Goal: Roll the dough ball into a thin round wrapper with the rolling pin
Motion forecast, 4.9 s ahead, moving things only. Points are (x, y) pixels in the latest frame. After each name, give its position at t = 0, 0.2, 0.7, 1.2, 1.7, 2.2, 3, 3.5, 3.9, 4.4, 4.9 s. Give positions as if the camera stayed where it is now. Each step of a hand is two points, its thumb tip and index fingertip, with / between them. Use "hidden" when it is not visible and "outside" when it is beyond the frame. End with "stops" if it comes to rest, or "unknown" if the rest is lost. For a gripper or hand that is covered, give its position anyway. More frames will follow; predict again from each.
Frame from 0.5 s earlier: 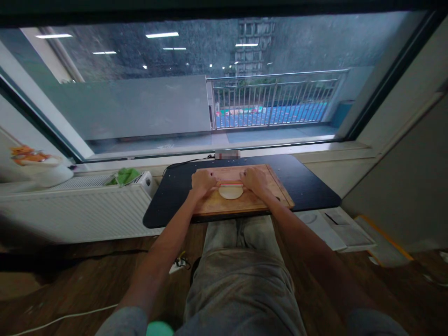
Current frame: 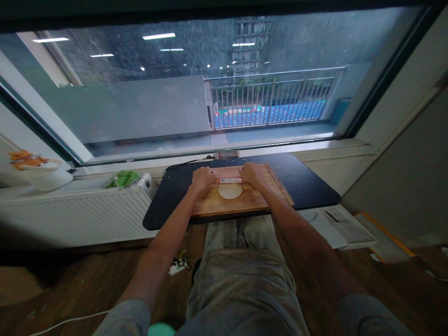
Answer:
wooden rolling pin: (230, 180) (230, 184) (230, 189) (230, 187) (228, 180) (230, 190) (229, 186) (231, 186) (230, 191) (230, 193) (230, 199)
left hand: (213, 173)/(210, 175) (215, 177)/(211, 180) (216, 182)/(212, 188) (214, 180)/(210, 184) (212, 174)/(209, 176) (215, 181)/(211, 188) (214, 178)/(211, 184) (217, 180)/(212, 186) (215, 185)/(212, 192) (214, 187)/(211, 194) (214, 191)/(211, 198)
right hand: (241, 168)/(244, 171) (240, 173)/(243, 176) (240, 178)/(244, 182) (238, 176)/(242, 177) (237, 168)/(240, 171) (238, 179)/(241, 183) (236, 172)/(240, 176) (242, 175)/(245, 179) (243, 181)/(246, 184) (243, 183)/(247, 187) (244, 185)/(248, 186)

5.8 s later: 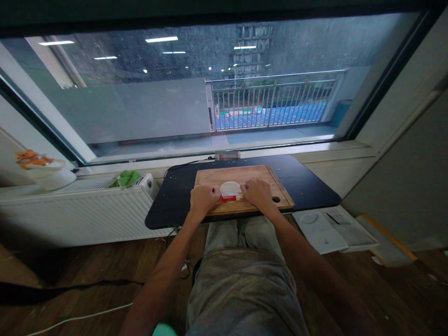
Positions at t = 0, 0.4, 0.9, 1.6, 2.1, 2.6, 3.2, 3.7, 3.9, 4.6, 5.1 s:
wooden rolling pin: (231, 198) (231, 192) (231, 186) (231, 182) (230, 181) (230, 182) (229, 182) (228, 183) (231, 181) (243, 155) (237, 158)
left hand: (214, 188)/(211, 193) (214, 183)/(211, 189) (214, 177)/(211, 181) (214, 171)/(210, 174) (215, 169)/(212, 172) (215, 171)/(212, 174) (215, 174)/(214, 177) (214, 172)/(213, 177) (208, 166)/(210, 170) (233, 185)/(228, 181) (233, 176)/(226, 174)
right hand: (243, 184)/(247, 187) (242, 178)/(246, 180) (242, 170)/(244, 174) (240, 165)/(243, 166) (241, 159)/(242, 161) (239, 166)/(243, 168) (239, 172)/(240, 170) (236, 184)/(237, 185) (244, 185)/(242, 183) (247, 172)/(247, 172) (242, 176)/(242, 172)

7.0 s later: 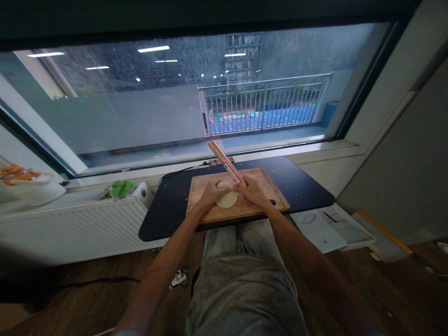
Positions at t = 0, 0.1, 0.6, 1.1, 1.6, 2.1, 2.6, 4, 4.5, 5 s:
wooden rolling pin: (227, 163) (228, 163) (226, 165) (224, 165) (225, 165) (225, 165) (226, 166) hidden (235, 166) (226, 192)
flat round dough wrapper: (226, 195) (226, 195) (226, 194) (225, 195) (225, 195) (226, 195) (226, 195) (227, 174) (227, 197) (225, 201)
left hand: (232, 188)/(227, 186) (231, 188)/(226, 186) (231, 188)/(226, 185) (230, 188)/(224, 183) (228, 186)/(220, 182) (229, 188)/(221, 183) (230, 188)/(220, 181) (221, 179)/(224, 177) (224, 204)/(228, 202) unknown

